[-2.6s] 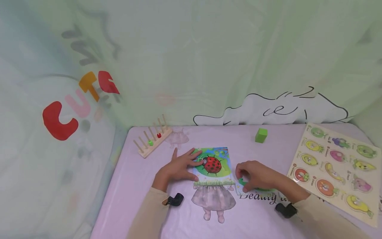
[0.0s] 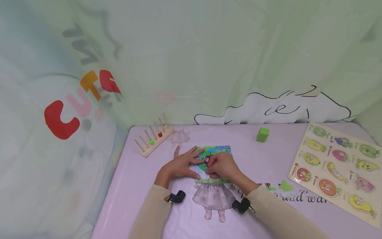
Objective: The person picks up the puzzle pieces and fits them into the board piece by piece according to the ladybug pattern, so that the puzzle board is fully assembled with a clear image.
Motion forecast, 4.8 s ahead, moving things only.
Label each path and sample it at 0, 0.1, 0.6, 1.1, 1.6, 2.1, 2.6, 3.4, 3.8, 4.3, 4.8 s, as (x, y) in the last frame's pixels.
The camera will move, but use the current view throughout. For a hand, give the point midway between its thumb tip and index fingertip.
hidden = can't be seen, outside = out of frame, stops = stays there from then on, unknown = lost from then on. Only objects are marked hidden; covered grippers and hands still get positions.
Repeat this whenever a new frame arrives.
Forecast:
right hand: (216, 170) (216, 170) (216, 170) (217, 170) (220, 172) (219, 171) (216, 171) (216, 171) (217, 170) (223, 169) (249, 170)

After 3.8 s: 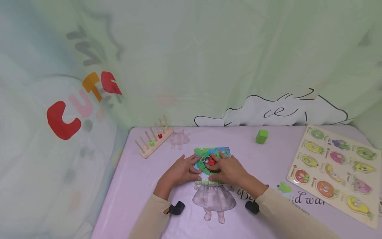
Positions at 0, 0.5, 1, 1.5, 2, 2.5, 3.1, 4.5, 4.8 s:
green puzzle piece with red and black marks: (268, 188) (268, 188) (268, 188) (268, 188) (262, 189) (261, 188) (241, 176) (218, 174) (216, 174)
right hand: (216, 172) (223, 170) (248, 171) (267, 189) (268, 191) (268, 188) (248, 176) (227, 173) (229, 173)

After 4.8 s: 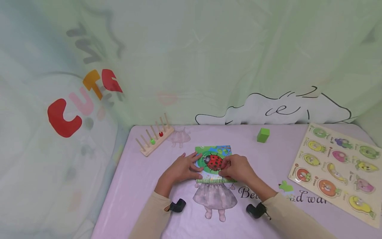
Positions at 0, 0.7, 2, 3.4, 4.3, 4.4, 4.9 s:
right hand: (230, 172) (228, 165) (228, 167) (230, 167) (273, 177) (279, 180) (288, 185)

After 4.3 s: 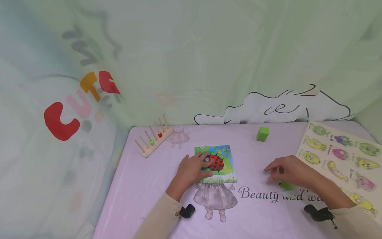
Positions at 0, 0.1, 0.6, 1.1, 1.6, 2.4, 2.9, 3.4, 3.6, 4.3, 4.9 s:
light green and white puzzle piece: (286, 188) (286, 188) (286, 187) (285, 187) (279, 181) (253, 174) (236, 171) (228, 173) stops
right hand: (273, 176) (279, 179) (289, 184) (290, 186) (285, 180) (258, 169) (245, 166) (240, 168) (239, 170) (239, 168) (237, 171)

